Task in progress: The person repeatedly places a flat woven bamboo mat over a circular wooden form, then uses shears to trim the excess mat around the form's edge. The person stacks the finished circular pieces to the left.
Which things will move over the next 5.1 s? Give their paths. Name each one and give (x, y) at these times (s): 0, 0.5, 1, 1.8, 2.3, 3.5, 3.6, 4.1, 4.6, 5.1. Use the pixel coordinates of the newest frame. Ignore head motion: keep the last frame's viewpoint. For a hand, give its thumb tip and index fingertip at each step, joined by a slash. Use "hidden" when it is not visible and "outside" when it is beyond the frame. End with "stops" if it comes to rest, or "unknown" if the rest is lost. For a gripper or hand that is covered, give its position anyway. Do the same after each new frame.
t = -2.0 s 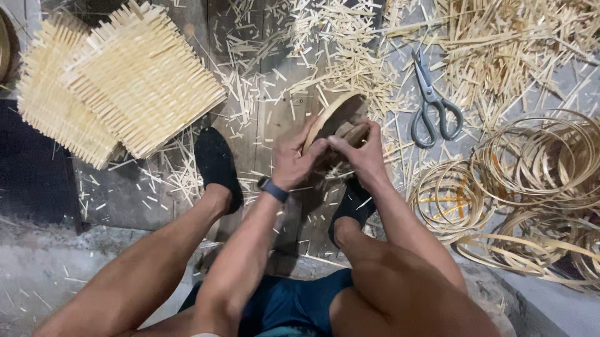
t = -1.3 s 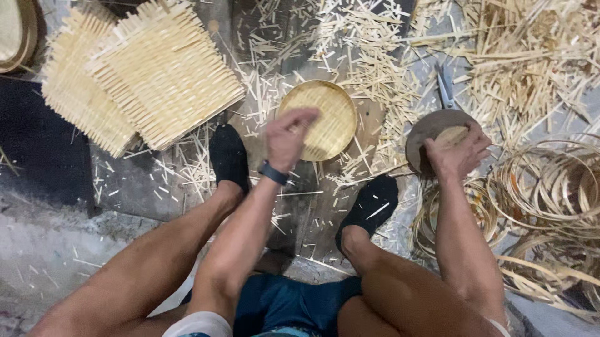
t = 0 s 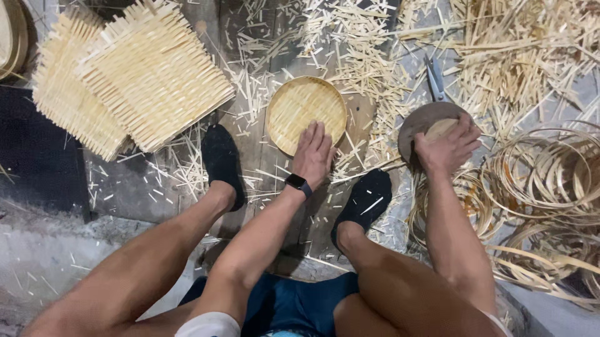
round wooden form: (433, 136) (435, 141) (437, 138) (412, 138) (360, 136) (356, 129) (356, 129) hidden hidden hidden
round woven bamboo tray: (307, 116) (339, 47) outside outside outside outside outside hidden hidden hidden
woven bamboo mat: (156, 75) (156, 75) (156, 75) (156, 75) (156, 75) (192, 51) (191, 63) (357, 127) (342, 129) (346, 131)
left hand: (334, 151)/(330, 133) (303, 94)/(316, 83) outside outside outside (192, 90)/(179, 71) (211, 100)/(202, 86) (328, 169)/(334, 151) (299, 124)/(292, 117) (317, 144)/(296, 132)
right hand: (423, 136)/(467, 115) (422, 143)/(467, 121) (423, 137)/(471, 117) (427, 132)/(424, 108) (381, 133)/(377, 128) (394, 159)/(383, 158) (393, 157)/(383, 160) (391, 140)/(395, 142) (379, 139)/(385, 137) (380, 139)/(388, 136)

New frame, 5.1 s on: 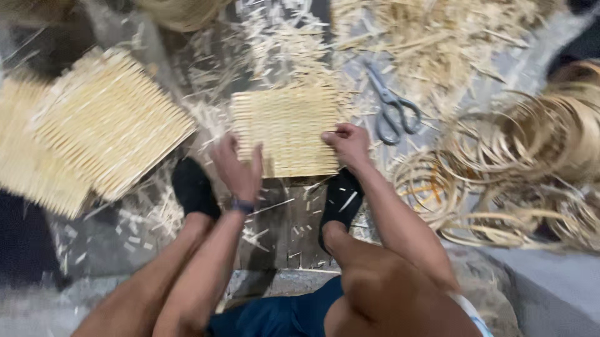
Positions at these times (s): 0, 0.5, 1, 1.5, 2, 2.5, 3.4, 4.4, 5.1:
thin bamboo hoop: hidden hidden hidden (408, 158) (313, 125) (293, 147) (280, 131) (284, 128) (279, 133)
left hand: (265, 151)/(243, 143) (281, 171)/(282, 168) (298, 176)/(301, 181) (346, 109)/(362, 131) (235, 127)/(249, 161) (213, 102)/(225, 127) (241, 133)/(235, 127) (245, 131)/(239, 126) (274, 96)/(273, 87)
right hand: (324, 135)/(331, 131) (318, 135)/(325, 131) (501, 116)/(504, 107) (444, 94)/(432, 118) (417, 87)/(372, 118) (380, 109)/(358, 138) (317, 126)/(321, 117) (323, 123)/(326, 119) (259, 177)/(267, 124)

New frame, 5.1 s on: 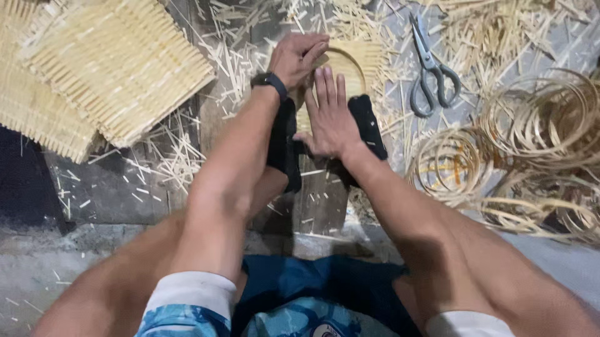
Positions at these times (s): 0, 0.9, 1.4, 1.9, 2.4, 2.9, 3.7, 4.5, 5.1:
gray metal shears: (429, 66) (429, 66) (429, 66) (430, 72) (419, 109) (377, 102) (380, 93) (384, 89) (375, 87)
woven bamboo mat: (333, 82) (328, 85) (333, 94) (335, 102) (339, 89) (329, 92) (336, 106) (331, 101) (334, 107)
left hand: (327, 45)/(327, 33) (328, 40)/(326, 41) (344, 74)/(337, 51) (329, 144)/(333, 126) (352, 117)/(353, 76) (346, 114)/(323, 68) (331, 142)/(356, 88) (346, 122)/(337, 70) (333, 135)/(354, 86)
right hand: (297, 135)/(314, 77) (345, 43)/(341, 42) (481, 26)/(468, 25) (433, 114)/(447, 103) (413, 127)/(423, 123) (386, 119)/(401, 116) (396, 107)/(413, 95) (394, 103)/(415, 94) (399, 98)/(411, 91)

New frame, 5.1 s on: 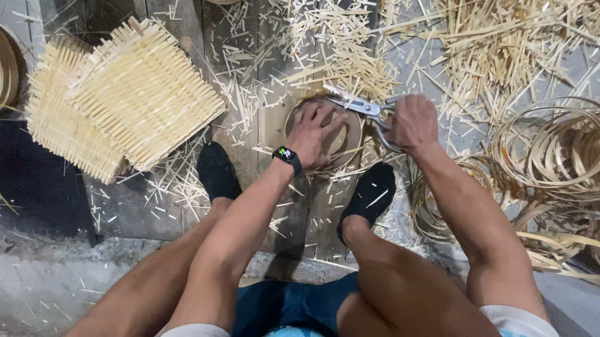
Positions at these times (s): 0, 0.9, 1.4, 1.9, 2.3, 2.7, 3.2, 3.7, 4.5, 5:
round wooden form: (325, 134) (323, 132) (326, 137) (327, 136) (328, 138) (331, 139) (331, 140) (338, 147) (331, 143) (330, 142)
gray metal shears: (374, 111) (388, 114) (387, 117) (387, 115) (394, 112) (390, 127) (404, 113) (437, 96) stops
woven bamboo mat: (325, 134) (323, 132) (326, 137) (327, 136) (329, 138) (331, 139) (331, 140) (338, 145) (331, 143) (330, 142)
left hand: (328, 160)/(344, 114) (342, 162)/(336, 110) (348, 159)/(330, 109) (335, 173)/(346, 122) (328, 174)/(352, 130) (331, 176)/(353, 131) (331, 177)/(354, 133) (350, 122)/(339, 104) (305, 123)/(298, 123) (295, 135)/(292, 133)
right hand: (394, 122)/(407, 116) (391, 122)/(408, 123) (392, 126)/(408, 120) (391, 126)/(413, 120) (403, 122)/(422, 120) (388, 143)/(409, 129) (412, 127)/(428, 124) (371, 136)/(378, 130) (363, 151)/(366, 149) (364, 149)/(365, 151)

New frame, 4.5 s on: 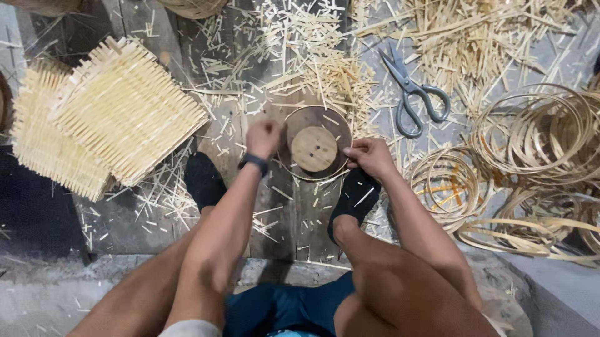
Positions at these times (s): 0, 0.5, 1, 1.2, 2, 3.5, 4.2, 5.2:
round wooden form: (315, 142) (314, 141) (313, 132) (323, 131) (328, 146) (394, 136) (388, 136) (405, 146)
woven bamboo mat: (315, 142) (314, 141) (313, 132) (312, 124) (323, 123) outside outside outside
tall stack of round bamboo trays: (193, 7) (193, 7) (193, 7) (193, 7) (193, 7) (193, 7) (193, 7) outside
left hand: (287, 124)/(281, 124) (279, 137)/(276, 135) (297, 158)/(299, 153) (297, 162)/(296, 155) (314, 123)/(317, 120) outside outside outside
right hand: (347, 148)/(351, 145) (347, 146)/(348, 147) (337, 155)/(334, 155) (353, 144)/(348, 146) (322, 164)/(341, 139) (405, 153)/(400, 132) (397, 149)/(397, 127) (420, 135)/(423, 109)

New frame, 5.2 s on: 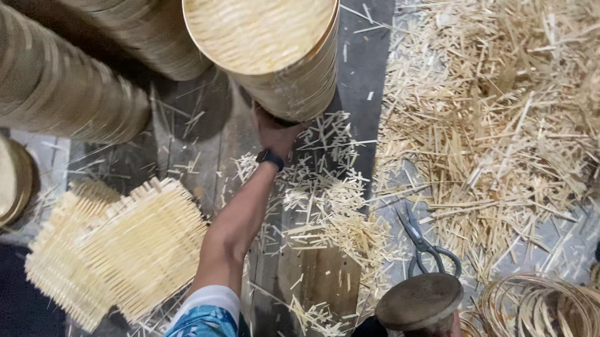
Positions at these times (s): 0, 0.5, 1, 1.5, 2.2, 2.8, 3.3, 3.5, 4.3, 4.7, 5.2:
round wooden form: (419, 302) (443, 313) (440, 316) (361, 266) (310, 262) hidden hidden hidden hidden hidden hidden
tall stack of round bamboo trays: (279, 58) (338, 16) (344, 20) (344, 20) hidden hidden hidden hidden hidden hidden hidden
woven bamboo mat: (145, 248) (145, 248) (145, 248) (145, 248) (179, 211) (304, 256) (301, 257) (263, 246) (123, 250) stops
woven bamboo mat: hidden hidden hidden hidden hidden hidden hidden (326, 268) (312, 265) (314, 266) (307, 262)
left hand: (312, 121)/(259, 93) (350, 50)/(295, 15) (348, 74)/(306, 43) (248, 237)/(234, 194) (207, 247)/(211, 237) (257, 261)/(254, 255) (250, 266)/(246, 262) (214, 268)/(209, 268) (273, 273)/(267, 264) (275, 272)/(265, 265) (273, 274)/(261, 261)
right hand: (431, 293)/(430, 266) (447, 303)/(442, 284) (434, 289)/(428, 274) (376, 278)/(370, 267) (354, 285)/(348, 279) (341, 274)/(347, 269) (346, 273)/(351, 277) (347, 272)/(348, 275) (339, 276)/(345, 270) (341, 277)/(345, 268) (377, 275)/(391, 267)

